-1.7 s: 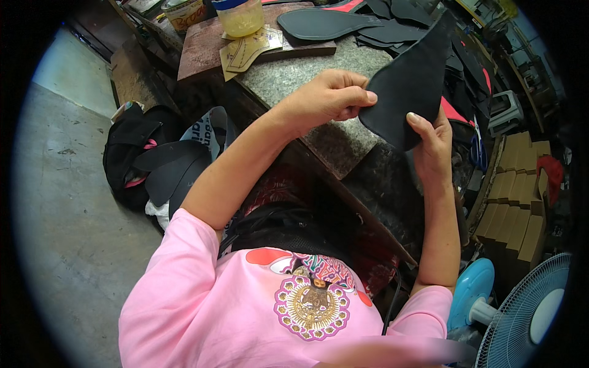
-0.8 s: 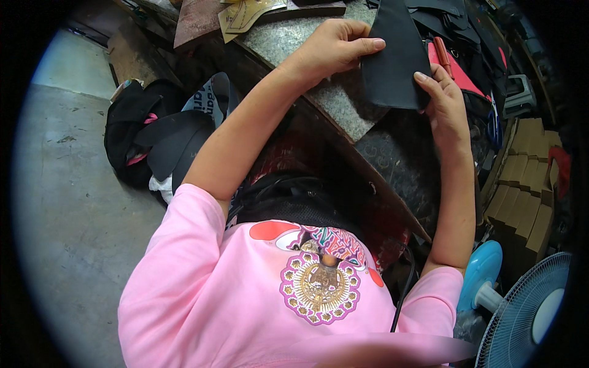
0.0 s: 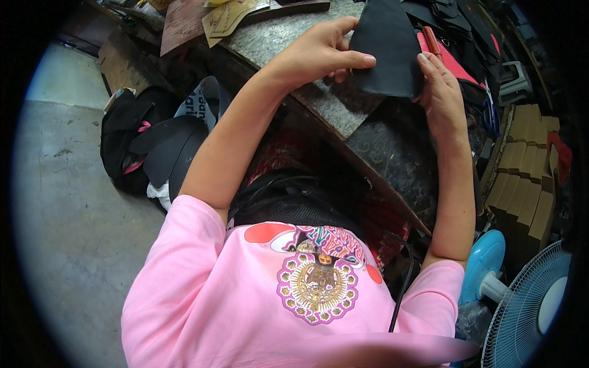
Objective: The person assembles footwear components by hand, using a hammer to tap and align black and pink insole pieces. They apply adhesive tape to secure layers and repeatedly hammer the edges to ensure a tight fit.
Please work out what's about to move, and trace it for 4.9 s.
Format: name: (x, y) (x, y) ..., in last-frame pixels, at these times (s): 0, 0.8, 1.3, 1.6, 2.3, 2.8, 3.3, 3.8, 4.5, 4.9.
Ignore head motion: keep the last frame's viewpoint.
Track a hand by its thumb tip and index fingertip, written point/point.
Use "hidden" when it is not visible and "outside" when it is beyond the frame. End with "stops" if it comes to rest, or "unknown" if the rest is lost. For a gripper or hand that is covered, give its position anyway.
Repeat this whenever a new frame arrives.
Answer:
black and pink leather piece: (387, 48) (383, 43) (380, 39) (380, 40) (370, 58) (368, 35) (378, 101) (364, 109) (375, 103) (365, 68)
left hand: (377, 65)/(375, 41) (366, 41)/(369, 36) (360, 35)/(366, 37) (358, 34)/(365, 46) (347, 24)/(350, 25) (337, 31)/outside (388, 73)/(393, 41) (382, 69)/(370, 68) (387, 71)/(394, 63) (362, 91)/(348, 63)
right hand: (420, 53)/(409, 55) (433, 51)/(407, 55) (402, 66)/(392, 62) (411, 58)/(396, 67) (410, 63)/(403, 81) (408, 70)/(409, 78) (414, 72)/(401, 78) (394, 65)/(386, 71) (384, 72)/(387, 79) (401, 63)/(395, 70)

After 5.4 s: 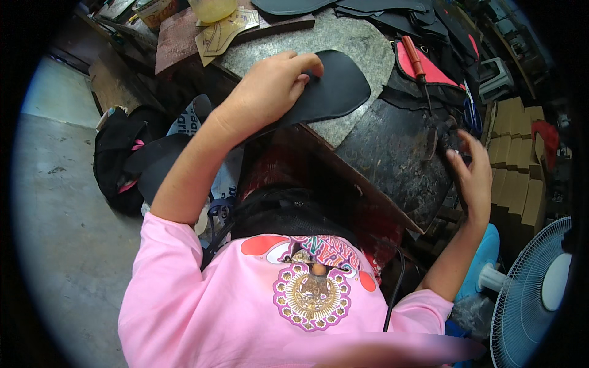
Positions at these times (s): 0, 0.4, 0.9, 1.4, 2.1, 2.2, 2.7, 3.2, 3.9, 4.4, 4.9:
black and pink leather piece: (320, 92) (346, 40) (319, 88) (317, 89) (320, 89) (321, 88) (321, 91) (321, 91) (341, 98) (347, 104) (348, 111)
cobbler's hammer: (449, 152) (468, 145) (474, 99) (396, 99) (408, 132) (382, 140) (418, 110) (434, 86) (390, 77) (381, 72) (421, 74)
left hand: (304, 78)/(313, 68) (304, 40)/(328, 17) (285, 104)/(305, 96) (282, 105)/(306, 96) (282, 105)/(308, 95) (291, 105)/(305, 98) (290, 104)/(303, 98) (285, 108)/(307, 98) (282, 122)/(284, 96) (274, 139)/(274, 132) (288, 168)/(287, 166)
right hand: (451, 151)/(461, 133) (471, 155)/(466, 149) (461, 119)/(465, 95) (399, 109)/(403, 92) (408, 147)/(410, 118) (388, 147)/(390, 121) (419, 123)/(426, 102) (434, 102)/(438, 83) (401, 92)/(406, 74) (394, 94)/(397, 71) (417, 94)/(423, 71)

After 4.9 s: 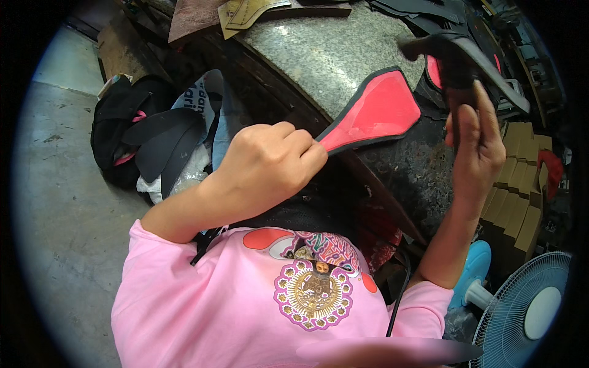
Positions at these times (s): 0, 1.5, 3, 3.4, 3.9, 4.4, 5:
black and pink leather piece: (375, 110) (381, 75) (366, 98) (368, 91) (366, 87) (367, 70) (374, 62)
cobbler's hammer: (459, 90) (454, 108) (424, 88) (413, 69) (451, 104) (445, 110) (418, 134)
left hand: (303, 161)/(302, 159) (369, 72)/(375, 53) (349, 106)/(360, 80) (351, 103)/(360, 77) (353, 99)/(357, 65) (360, 77)/(355, 42) (363, 61)/(360, 35)
right hand: (447, 107)/(455, 85) (451, 123)/(456, 96) (433, 93)/(439, 75) (419, 75)/(423, 64) (451, 118)/(458, 98) (438, 124)/(444, 105) (424, 145)/(431, 124)

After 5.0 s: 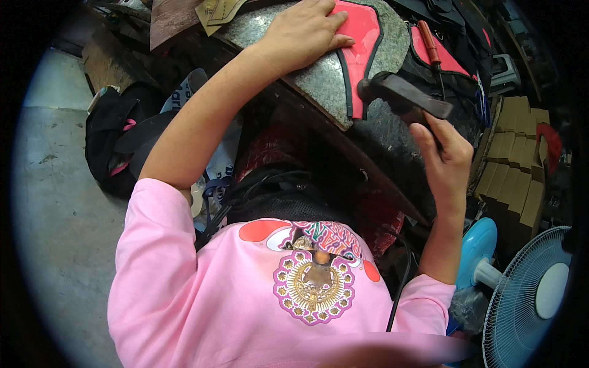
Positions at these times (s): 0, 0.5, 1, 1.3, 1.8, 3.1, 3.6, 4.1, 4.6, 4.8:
black and pink leather piece: (358, 42) (357, 43) (359, 56) (358, 105) (313, 87) (290, 107) (312, 99) (330, 93) (346, 73) (343, 67)
cobbler's hammer: (410, 111) (431, 132) (448, 141) (484, 138) (403, 110) (457, 67) (403, 67) (409, 59) (452, 98) (406, 109)
left hand: (347, 43)/(340, 17) (346, 41)/(339, 18) (339, 112)/(355, 55) (327, 130)/(360, 113) (316, 51)/(319, 35) (295, 74)/(309, 61) (323, 64)/(329, 50) (338, 59)/(337, 38) (346, 36)/(343, 18) (353, 34)/(348, 9)
right hand: (417, 122)/(423, 100) (423, 147)/(428, 127) (446, 156)/(446, 135) (485, 155)/(487, 128) (410, 123)/(414, 98) (446, 72)/(449, 57) (406, 75)/(412, 58) (414, 74)/(421, 53) (437, 116)/(440, 99) (408, 125)/(412, 109)

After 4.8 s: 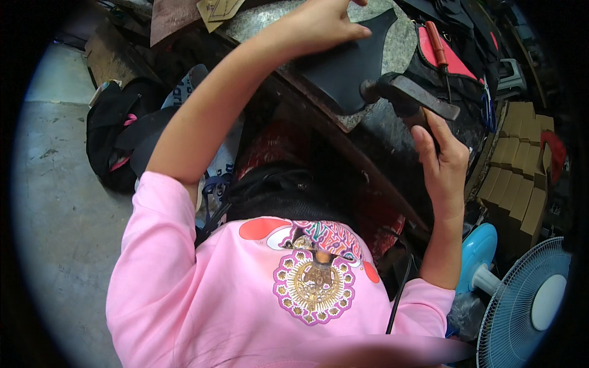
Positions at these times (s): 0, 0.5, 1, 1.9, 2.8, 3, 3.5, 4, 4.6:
black and pink leather piece: (348, 66) (354, 58) (349, 54) (364, 57) (367, 64) (366, 62) (337, 60) (329, 89) (314, 125)
cobbler's hammer: (411, 112) (412, 118) (403, 114) (395, 105) (414, 141) (461, 130) (406, 103) (425, 96) (447, 68)
left hand: (358, 32)/(355, 7) (362, 25)/(369, 2) (342, 25)/(328, 18) (351, 35)/(330, 27) (350, 23)/(332, 28) (343, 31)/(339, 22) (327, 27)/(333, 5) (329, 42)/(340, 7) (325, 85)/(320, 62)
right hand: (413, 129)/(417, 112) (412, 132)/(418, 115) (406, 130)/(414, 111) (404, 117)/(410, 95) (415, 151)/(421, 129) (461, 149)/(468, 129) (411, 118)/(419, 98) (431, 105)/(436, 82) (447, 80)/(453, 63)

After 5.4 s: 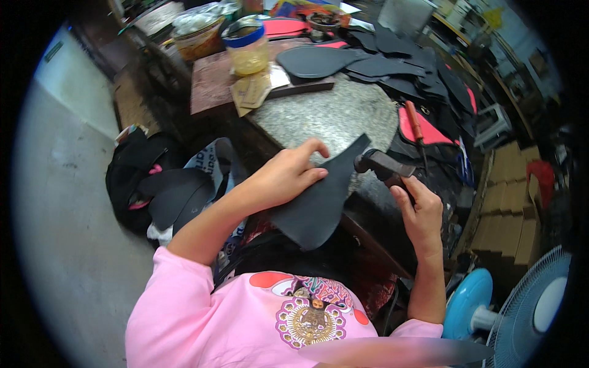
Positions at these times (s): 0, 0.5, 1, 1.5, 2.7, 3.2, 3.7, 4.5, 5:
black and pink leather piece: (318, 201) (373, 165) (393, 177) (394, 176) (394, 175) (393, 176) (391, 177) (397, 179) (480, 140)
cobbler's hammer: (393, 179) (409, 202) stops
bunch of black leather pieces: (177, 194) (177, 194) (177, 194) (177, 194) (169, 199) (195, 200) (193, 199) (288, 152) (351, 132)
left hand: (322, 173)/(322, 155) (349, 158)/(360, 117) (373, 154)/(382, 124) (382, 154)/(394, 141) (208, 162)/(202, 145) (183, 172)/(179, 167) (177, 167)/(182, 161) (220, 115)/(231, 92) (327, 85)/(339, 77)
right hand: (392, 188)/(398, 171) (410, 213)/(421, 184) (410, 207)/(421, 178) (414, 202)/(416, 181) (411, 198)/(407, 187) (410, 199)/(405, 189) (409, 200)/(405, 188) (422, 206)/(416, 190) (494, 175)/(499, 156)

